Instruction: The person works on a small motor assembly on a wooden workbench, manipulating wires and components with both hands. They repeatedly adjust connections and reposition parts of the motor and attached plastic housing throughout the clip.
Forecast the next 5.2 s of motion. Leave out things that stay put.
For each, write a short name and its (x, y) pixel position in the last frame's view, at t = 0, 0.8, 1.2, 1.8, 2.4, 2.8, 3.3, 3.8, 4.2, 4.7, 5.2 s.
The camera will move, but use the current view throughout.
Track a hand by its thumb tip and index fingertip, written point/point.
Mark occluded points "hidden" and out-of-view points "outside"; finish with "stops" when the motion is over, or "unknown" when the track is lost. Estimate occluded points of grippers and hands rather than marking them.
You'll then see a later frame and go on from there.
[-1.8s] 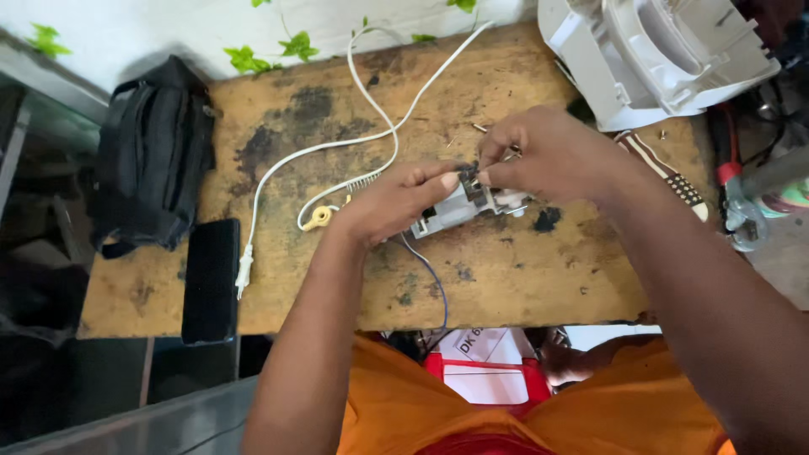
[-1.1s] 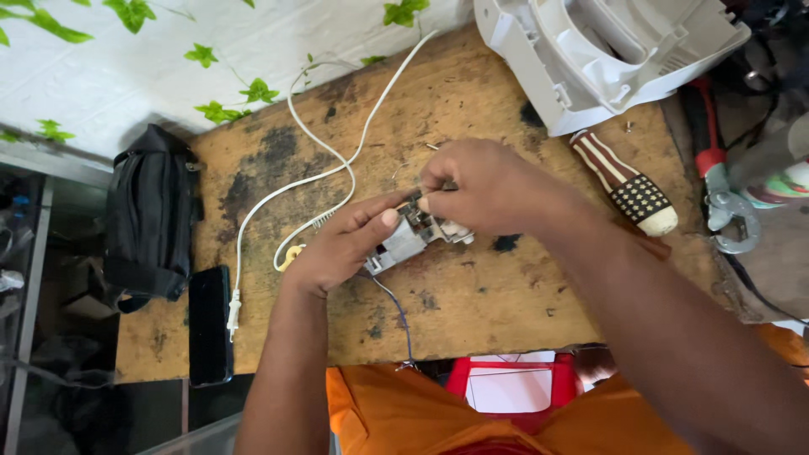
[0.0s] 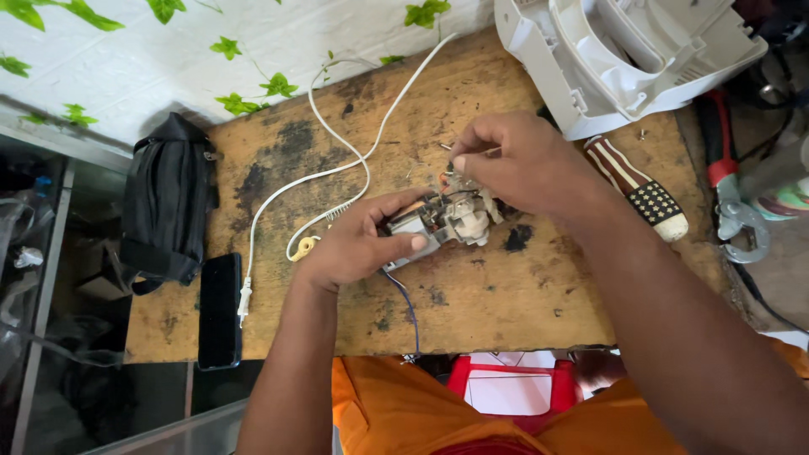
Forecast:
small motor assembly with copper coil: (437, 224) (428, 220) (428, 220) (428, 220) (424, 219) (424, 220) (423, 218) (422, 217) (422, 219) (424, 211) (425, 208)
left hand: (430, 249)/(432, 193) (431, 250)/(417, 194) (432, 242)/(406, 188) (427, 238)/(409, 186) (426, 238)/(409, 187) (426, 235)/(410, 188) (429, 227)/(414, 190) (426, 225)/(415, 190) (425, 234)/(410, 186) (422, 227)/(409, 188) (420, 225)/(410, 185)
right hand: (461, 170)/(458, 167) (460, 211)/(458, 205) (465, 197)/(459, 189) (475, 206)/(457, 210) (456, 215)/(456, 215) (453, 218)/(458, 218) (447, 210)/(448, 206) (452, 213)/(449, 214) (453, 215)/(451, 217) (451, 203)/(450, 198) (449, 199)/(447, 200)

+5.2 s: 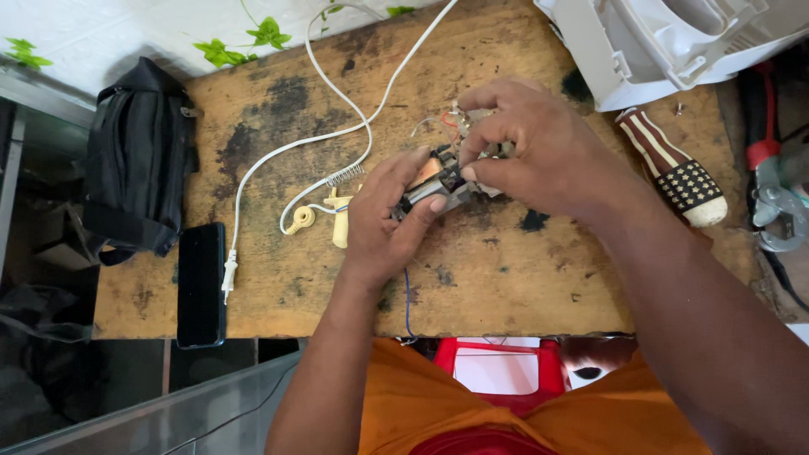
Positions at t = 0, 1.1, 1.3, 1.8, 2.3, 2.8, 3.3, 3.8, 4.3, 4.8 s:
left hand: (438, 197)/(426, 152) (452, 201)/(435, 153) (446, 207)/(433, 153) (445, 212)/(433, 152) (443, 207)/(431, 148) (445, 205)/(432, 147) (440, 209)/(433, 148) (440, 208)/(431, 148) (437, 210)/(432, 150) (442, 215)/(424, 151)
right hand: (471, 169)/(467, 171) (482, 174)/(478, 175) (480, 177)/(478, 174) (485, 169)/(476, 169) (481, 169)/(477, 167) (486, 161)/(483, 162) (484, 170)/(481, 166) (477, 164)/(477, 164) (476, 137)/(471, 145) (463, 145)/(457, 135)

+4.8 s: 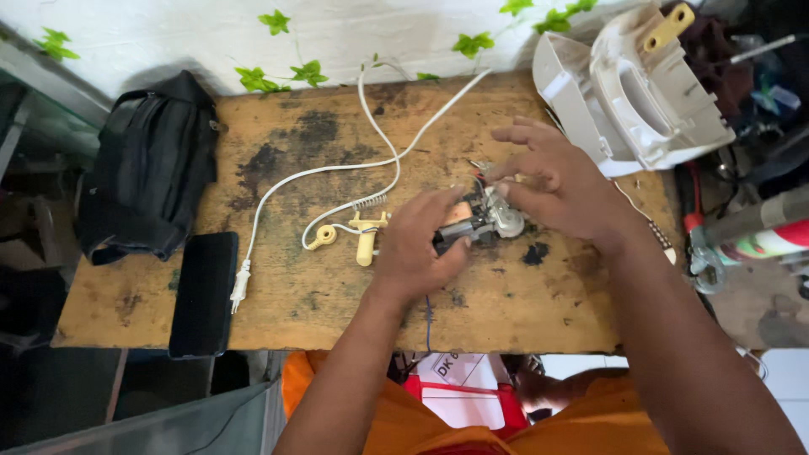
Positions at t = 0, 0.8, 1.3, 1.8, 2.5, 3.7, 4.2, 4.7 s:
small motor assembly with copper coil: (470, 219) (480, 218) (474, 210) (466, 202) stops
left hand: (471, 242)/(464, 189) (469, 216)/(458, 186) (472, 220)/(471, 197) (457, 189)/(460, 183) stops
right hand: (500, 188)/(496, 179) (507, 160)/(499, 152) (502, 198)/(491, 188) (492, 182)/(477, 176) (490, 181)/(476, 177) (500, 181)/(484, 179) (490, 190)/(488, 189) (494, 195)/(490, 192)

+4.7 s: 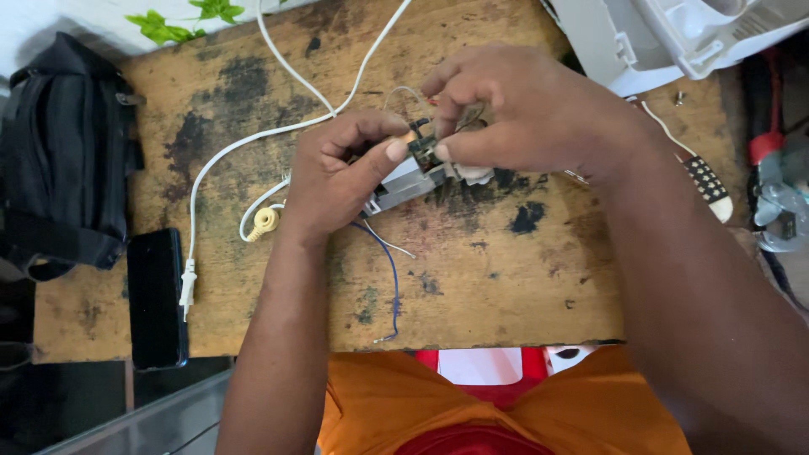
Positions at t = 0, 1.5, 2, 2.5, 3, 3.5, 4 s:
left hand: (402, 145)/(404, 134) (401, 147)/(404, 137) (402, 148)/(404, 136) (404, 148)/(406, 137) (404, 148)/(406, 136) (401, 149)/(407, 139) (392, 160)/(403, 146)

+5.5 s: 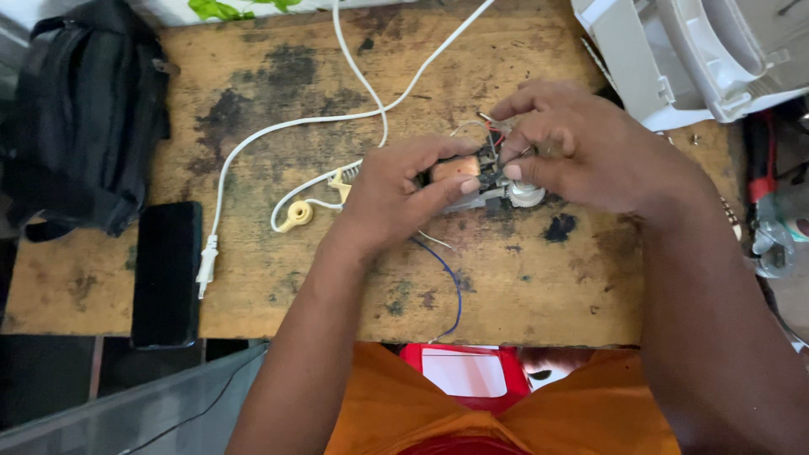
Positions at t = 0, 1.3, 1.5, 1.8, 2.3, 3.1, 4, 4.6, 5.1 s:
left hand: (469, 182)/(475, 150) (466, 207)/(469, 149) (464, 207)/(466, 150) (463, 209)/(463, 148) (408, 218)/(410, 142) (358, 241)/(365, 223) (356, 249)/(366, 236) (369, 213)/(378, 204) (432, 152)/(425, 132)
right hand: (510, 170)/(506, 162) (512, 182)/(512, 177) (511, 184)/(515, 179) (514, 182)/(511, 175) (518, 183)/(515, 177) (513, 180)/(512, 177) (567, 75)/(575, 73) (555, 100)/(541, 90) (544, 68)/(531, 77)

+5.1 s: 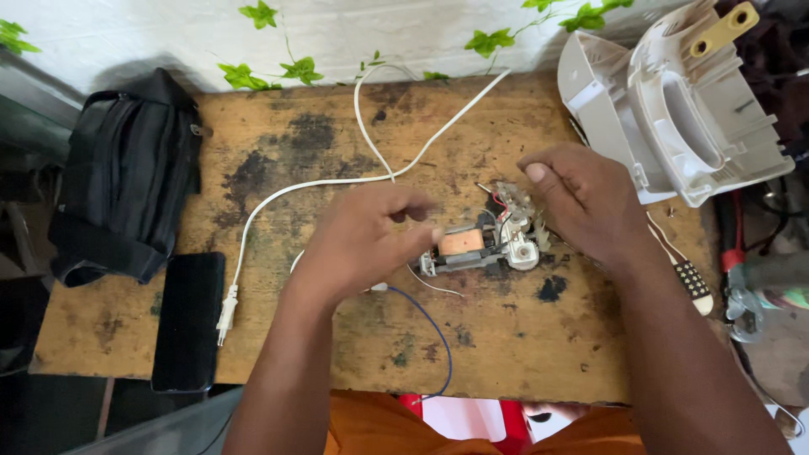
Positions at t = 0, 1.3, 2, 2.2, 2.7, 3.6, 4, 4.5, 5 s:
left hand: (435, 231)/(429, 209) (473, 201)/(477, 189) (483, 204)/(484, 184) (480, 197)/(483, 182) (484, 202)/(485, 185) (477, 205)/(481, 202) (478, 217)/(481, 217) (480, 220)/(483, 220) (482, 208)/(489, 196)
right hand: (532, 160)/(522, 163) (538, 199)/(519, 179) (538, 192)/(520, 173) (538, 193)/(522, 174) (541, 190)/(520, 171) (565, 173)/(558, 157) (541, 225)/(524, 222) (522, 230)/(520, 228) (534, 219)/(529, 225)

